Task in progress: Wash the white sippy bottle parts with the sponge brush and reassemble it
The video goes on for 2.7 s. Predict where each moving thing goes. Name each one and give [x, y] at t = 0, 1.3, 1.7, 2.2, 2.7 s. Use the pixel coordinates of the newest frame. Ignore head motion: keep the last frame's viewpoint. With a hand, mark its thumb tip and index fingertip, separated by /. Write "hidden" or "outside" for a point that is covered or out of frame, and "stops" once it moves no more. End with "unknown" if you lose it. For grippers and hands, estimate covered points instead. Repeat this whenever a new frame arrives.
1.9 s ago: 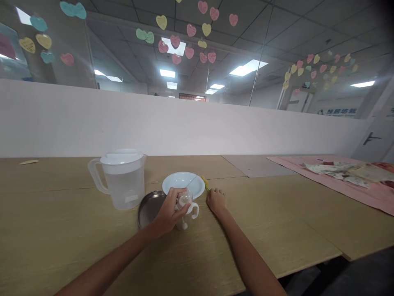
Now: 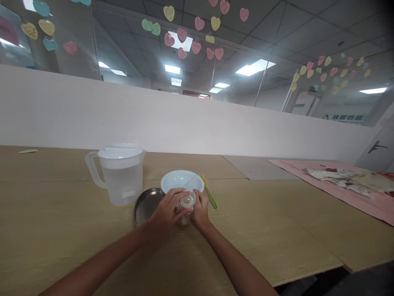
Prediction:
left hand: [189, 210]/[189, 193] [186, 206]/[200, 189] [186, 207]/[192, 186] [192, 196]/[178, 201] [190, 205]/[187, 177]

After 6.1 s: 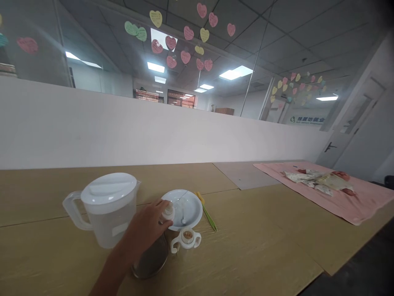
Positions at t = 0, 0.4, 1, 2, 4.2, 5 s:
translucent lidded pitcher: [110, 209] [110, 209] [110, 209] [110, 209] [130, 204] [140, 207]
clear bottle cap: [166, 210] [181, 208] [181, 203] [182, 202] [179, 209] [179, 209]
white screw collar ring: [169, 213] [183, 210] [184, 205] [194, 200] [192, 209] [192, 209]
clear silicone nipple: [167, 210] [179, 207] [178, 206] hidden [179, 219] [179, 219]
left hand: [169, 220]/[171, 209] [187, 218]/[185, 205] [189, 212]/[184, 201] [180, 196]/[180, 199] [118, 186]/[114, 195] [142, 183]/[131, 196]

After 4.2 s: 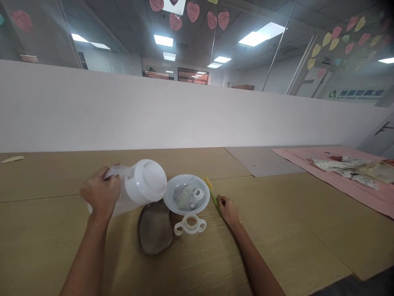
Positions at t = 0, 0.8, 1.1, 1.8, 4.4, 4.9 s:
translucent lidded pitcher: [131, 187] [140, 192] [141, 192] [136, 191] hidden [112, 193]
left hand: [116, 170]/[113, 179] [139, 167]/[129, 181] [139, 168]/[128, 181] [131, 168]/[122, 181] unknown

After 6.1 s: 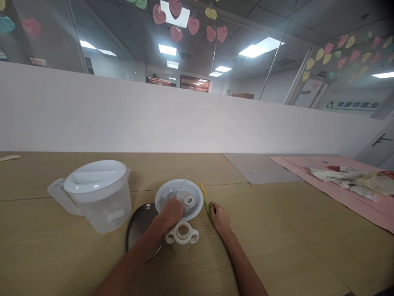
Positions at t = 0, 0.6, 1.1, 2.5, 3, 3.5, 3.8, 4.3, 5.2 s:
yellow sponge brush with green handle: [206, 202] [206, 202] [206, 202] [200, 195] [198, 194] [197, 196] [198, 195] [201, 194] [195, 206]
thin straw with white weight: hidden hidden hidden [185, 189] [181, 185] [180, 186] [179, 186] [176, 184] [170, 183]
left hand: [183, 208]/[181, 214] [183, 209]/[178, 210] [177, 208]/[178, 204] [185, 189]/[186, 193] [181, 187]/[181, 193] [181, 191]/[179, 193] [180, 191]/[179, 194] [179, 183]/[182, 190] [169, 177]/[176, 179]
right hand: [212, 207]/[210, 210] [211, 207]/[210, 210] [210, 206]/[209, 209] [207, 209]/[207, 205] [206, 211]/[205, 206] [205, 211]/[204, 208] [207, 210]/[205, 207] [209, 211]/[206, 203] [206, 216]/[203, 215]

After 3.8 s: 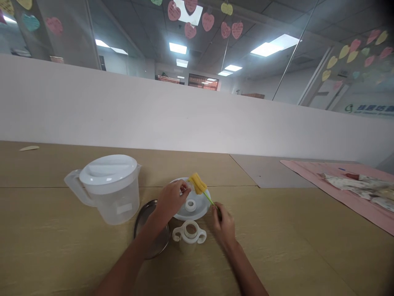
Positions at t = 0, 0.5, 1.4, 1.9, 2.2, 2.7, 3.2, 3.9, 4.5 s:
yellow sponge brush with green handle: [206, 194] [209, 194] [202, 205] [197, 208] [203, 202] [204, 200] [205, 199] [204, 203] [206, 205]
clear bottle cap: hidden hidden hidden hidden hidden hidden [183, 194] [192, 197] [193, 197]
thin straw with white weight: [188, 184] [186, 182] [179, 181] [171, 183] [148, 215] hidden hidden hidden [141, 239]
left hand: [189, 189]/[187, 191] [189, 181]/[191, 188] [179, 174]/[186, 177] [171, 174]/[174, 180] [156, 201]/[157, 200] [175, 197]/[176, 200] [183, 199]/[186, 190] [195, 199]/[195, 194] [192, 209]/[195, 191]
right hand: [215, 210]/[213, 207] [217, 211]/[214, 203] [214, 216]/[210, 214] [212, 217]/[208, 215] [215, 213]/[212, 211] [216, 212]/[213, 209] [216, 211]/[213, 208] [213, 212]/[212, 212] [211, 213]/[209, 214]

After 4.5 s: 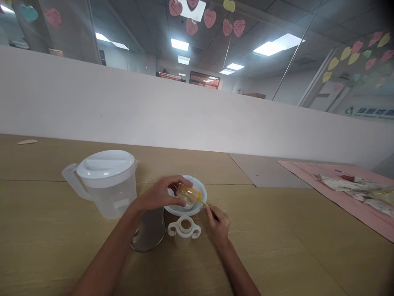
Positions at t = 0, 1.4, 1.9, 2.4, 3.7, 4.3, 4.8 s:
yellow sponge brush with green handle: [201, 201] [195, 206] [208, 196] [202, 199] [194, 204] [192, 206] [196, 202]
clear bottle cap: [187, 192] [178, 197] [160, 205] [152, 209] stops
clear silicone nipple: hidden hidden [176, 203] [176, 203] [176, 184] [151, 211] [152, 220]
right hand: [206, 209]/[204, 210] [200, 216]/[199, 217] [212, 207]/[211, 207] [207, 208]/[208, 210] [201, 211]/[203, 213] [199, 213]/[201, 215] [202, 211]/[204, 212]

